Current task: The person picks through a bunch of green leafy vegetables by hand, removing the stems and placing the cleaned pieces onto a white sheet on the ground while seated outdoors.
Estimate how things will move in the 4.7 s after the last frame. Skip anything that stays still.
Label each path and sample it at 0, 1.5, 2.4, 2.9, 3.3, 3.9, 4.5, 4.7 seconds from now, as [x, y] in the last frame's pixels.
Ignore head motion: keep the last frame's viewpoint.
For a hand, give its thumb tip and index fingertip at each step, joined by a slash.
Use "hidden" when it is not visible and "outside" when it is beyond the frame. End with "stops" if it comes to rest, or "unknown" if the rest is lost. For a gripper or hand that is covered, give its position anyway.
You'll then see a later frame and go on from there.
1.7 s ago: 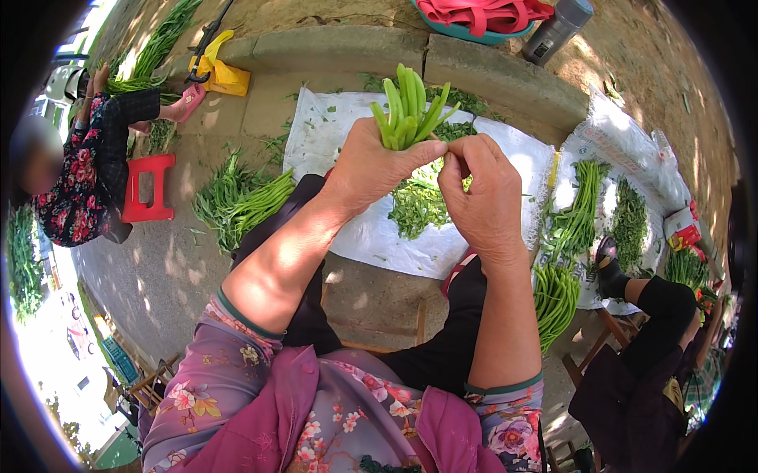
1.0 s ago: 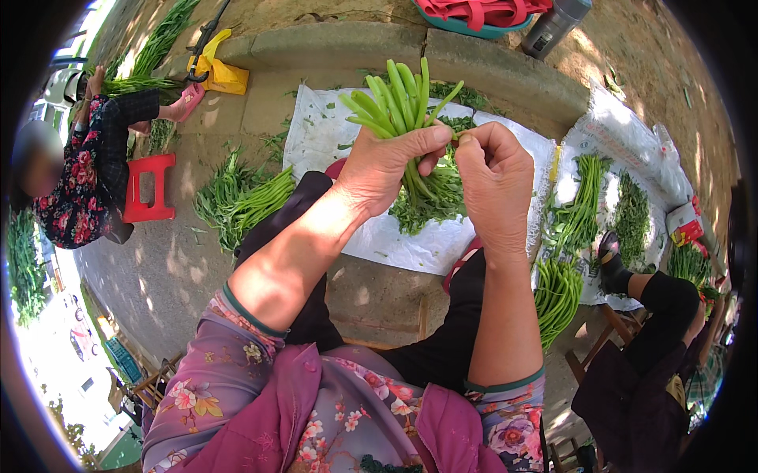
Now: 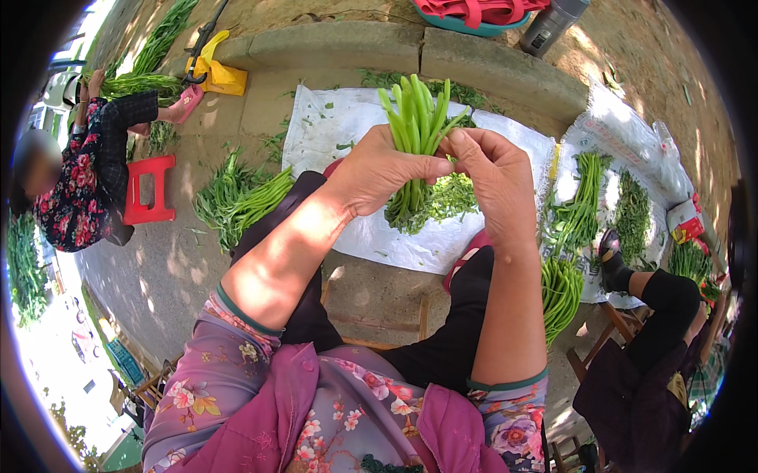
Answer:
bunch of water spinach: [417, 148] [427, 151] [408, 150] [392, 126] [429, 156] [416, 157] [421, 148] [432, 154]
left hand: [449, 165]/[451, 147] [459, 160]/[458, 160] [434, 129]/[442, 130] [430, 127]/[435, 122] [454, 166]/[459, 155] [442, 134]/[446, 126] [455, 148]/[457, 144] [462, 162]/[461, 157]
right hand: [457, 134]/[449, 138] [472, 134]/[462, 128] [524, 127]/[510, 124] [486, 145]/[480, 155] [460, 153]/[464, 167] [450, 157]/[447, 159] [459, 145]/[455, 154] [461, 143]/[456, 155]

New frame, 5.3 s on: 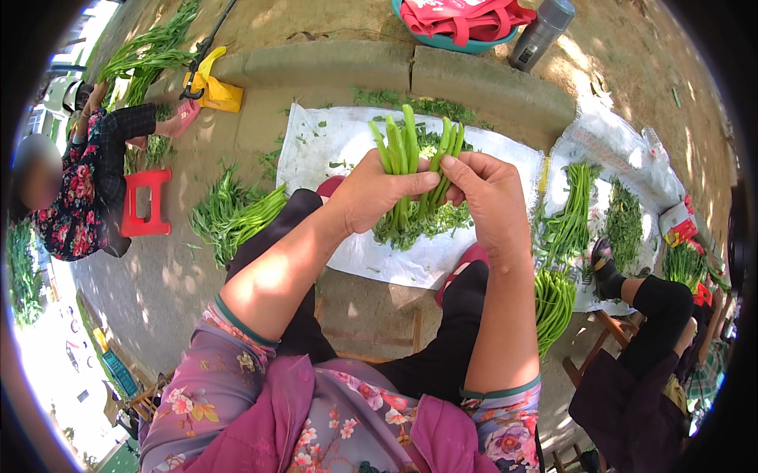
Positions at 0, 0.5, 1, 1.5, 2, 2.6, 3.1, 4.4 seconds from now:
bunch of water spinach: [412, 169] [413, 174] [421, 184] [400, 172] [427, 176] [514, 219] [535, 218] [530, 230]
left hand: [436, 179]/[437, 170] [433, 157]/[439, 162] [454, 195]/[460, 178] [406, 123]/[425, 127] [437, 150]/[445, 143] [429, 159]/[416, 176] [441, 187]/[450, 180] [445, 166]/[440, 167]
right hand: [447, 160]/[443, 174] [451, 161]/[452, 180] [446, 167]/[446, 167] [404, 169]/[415, 137] [410, 199]/[414, 190] [644, 220]/[632, 213] [660, 226]/[649, 220] [651, 194]/[632, 177]

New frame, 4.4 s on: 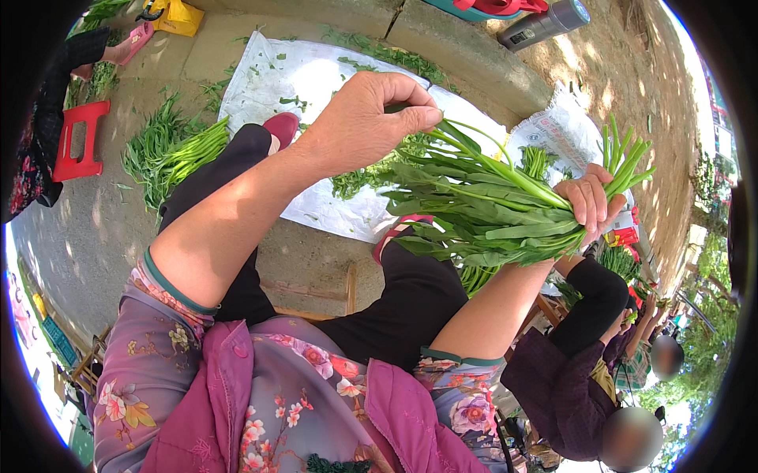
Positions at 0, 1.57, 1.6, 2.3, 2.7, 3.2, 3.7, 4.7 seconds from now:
bunch of water spinach: [512, 203] [521, 181] [520, 182] [520, 183] [520, 183] [510, 185] [520, 188] [510, 186]
left hand: [439, 120]/[429, 119] [440, 213]/[454, 204] [440, 214]/[454, 206] [455, 165]/[445, 152] [449, 160]/[443, 141] [447, 149]/[445, 129] [457, 168]/[463, 155] [434, 132]/[417, 138]
right hand: [626, 200]/[614, 180] [625, 210]/[617, 200] [624, 210]/[617, 200] [622, 197]/[613, 184] [617, 184]/[606, 170] [617, 184]/[607, 173] [622, 191]/[607, 182] [602, 158]/[587, 152]

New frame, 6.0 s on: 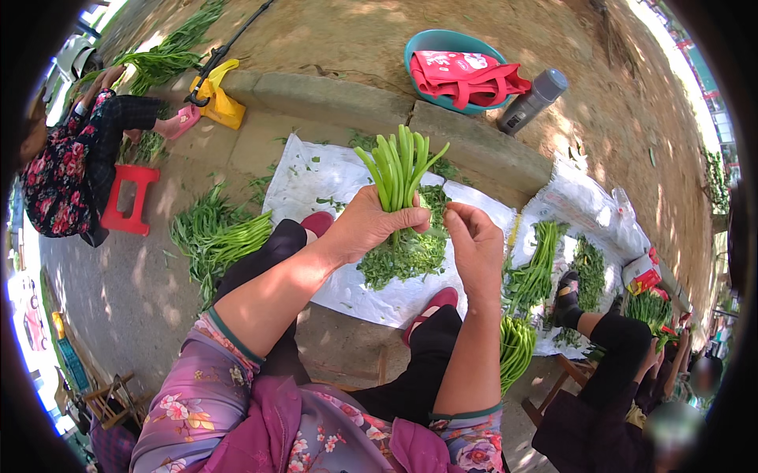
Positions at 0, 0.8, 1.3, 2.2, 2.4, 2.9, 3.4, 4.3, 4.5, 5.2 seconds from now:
bunch of water spinach: [399, 199] [419, 226] [419, 229] [424, 231] [424, 232] [425, 238] [425, 240] [432, 223] [429, 218] [403, 213]
left hand: [428, 214]/[425, 212] [439, 246]/[442, 234] [439, 244]/[441, 239] [443, 242]/[445, 220] [443, 241]/[448, 210] [437, 229]/[442, 218] [432, 232]/[426, 233] [332, 132]/[354, 146] [320, 128]/[345, 139] [411, 189]/[418, 228]
right hand: [449, 214]/[450, 210] [453, 203]/[434, 211] [447, 206]/[434, 219] [444, 208]/[425, 210] [451, 207]/[431, 206] [466, 203]/[443, 206] [456, 206]/[449, 205] [563, 223]/[552, 220] [580, 235]/[572, 232] [481, 205]/[481, 214]

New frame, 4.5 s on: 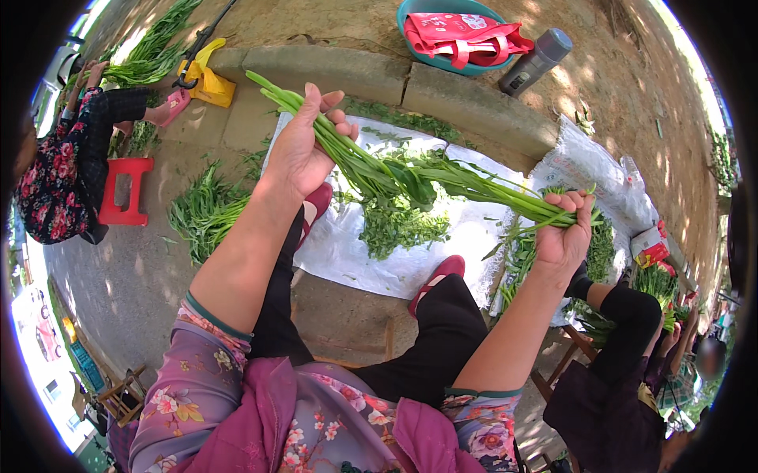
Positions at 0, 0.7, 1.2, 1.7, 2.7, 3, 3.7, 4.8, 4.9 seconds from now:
bunch of water spinach: [432, 177] [403, 172] [437, 197] [442, 197] [449, 197] [456, 198] [482, 198] [442, 202] [446, 201]
left hand: [309, 87]/[337, 98] [410, 144]/[420, 188] [450, 199]/[453, 189] [444, 180]/[444, 189] [443, 197]/[448, 183] [444, 187]/[443, 191] [362, 97]/[381, 115] [440, 161]/[448, 163] [437, 159]/[444, 160]
right hand: [594, 199]/[586, 195] [489, 163]/[489, 173] [436, 170]/[436, 164] [464, 162]/[461, 163] [461, 158]/[462, 158] [475, 156]/[468, 155] [553, 171]/[539, 169] [443, 166]/[436, 157] [451, 162]/[444, 156]

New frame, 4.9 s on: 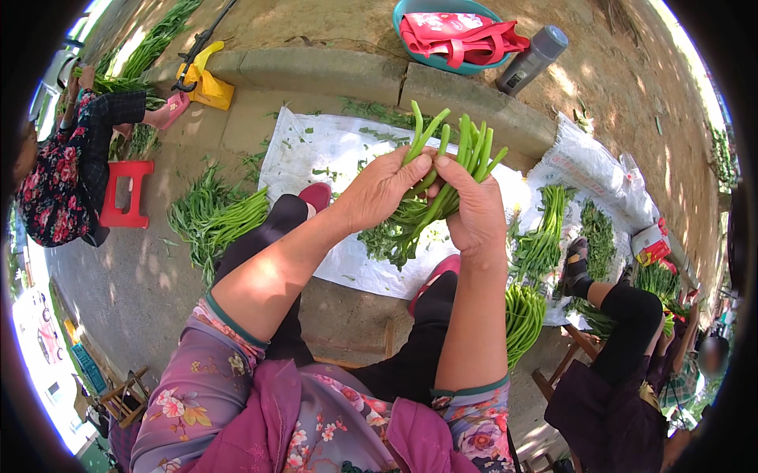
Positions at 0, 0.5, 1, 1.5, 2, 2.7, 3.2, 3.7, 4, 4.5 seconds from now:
bunch of water spinach: [441, 199] [451, 204] [440, 196] [449, 195] [449, 201] [494, 190] [487, 200] [445, 200] [436, 201] [492, 195]
left hand: [431, 156]/[439, 158] [412, 152]/[412, 156] [424, 176]/[428, 171] [443, 203]/[436, 188] [428, 172]/[422, 169] [396, 141]/[390, 140] [375, 132]/[368, 129] [412, 173]/[414, 165] [421, 196]/[432, 176] [411, 185]/[413, 153]
right hand: [444, 160]/[438, 153] [488, 160]/[478, 160] [437, 163]/[433, 155] [461, 153]/[460, 160] [474, 151]/[456, 151] [575, 174]/[550, 171] [605, 202]/[589, 206] [440, 165]/[436, 158] [431, 168]/[427, 160] [574, 185]/[562, 179]

